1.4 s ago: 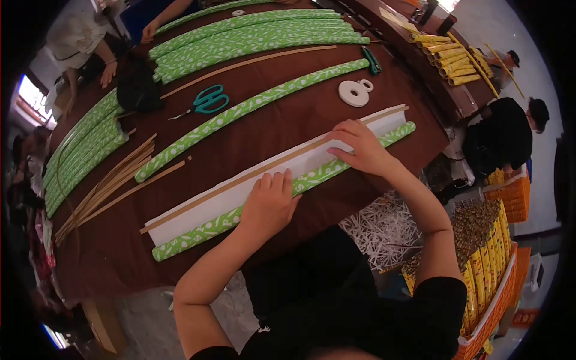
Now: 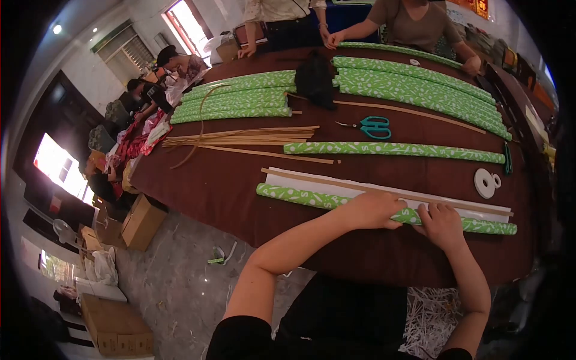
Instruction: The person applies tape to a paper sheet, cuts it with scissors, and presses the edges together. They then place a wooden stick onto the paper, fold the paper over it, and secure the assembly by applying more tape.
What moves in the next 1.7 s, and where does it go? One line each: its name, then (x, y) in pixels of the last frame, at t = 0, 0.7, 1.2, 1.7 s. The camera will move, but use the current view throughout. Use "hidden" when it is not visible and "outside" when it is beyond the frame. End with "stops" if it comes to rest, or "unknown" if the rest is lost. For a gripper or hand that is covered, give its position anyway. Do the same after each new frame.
green patterned paper roll: (396, 213) (417, 217) (416, 215) (410, 216)

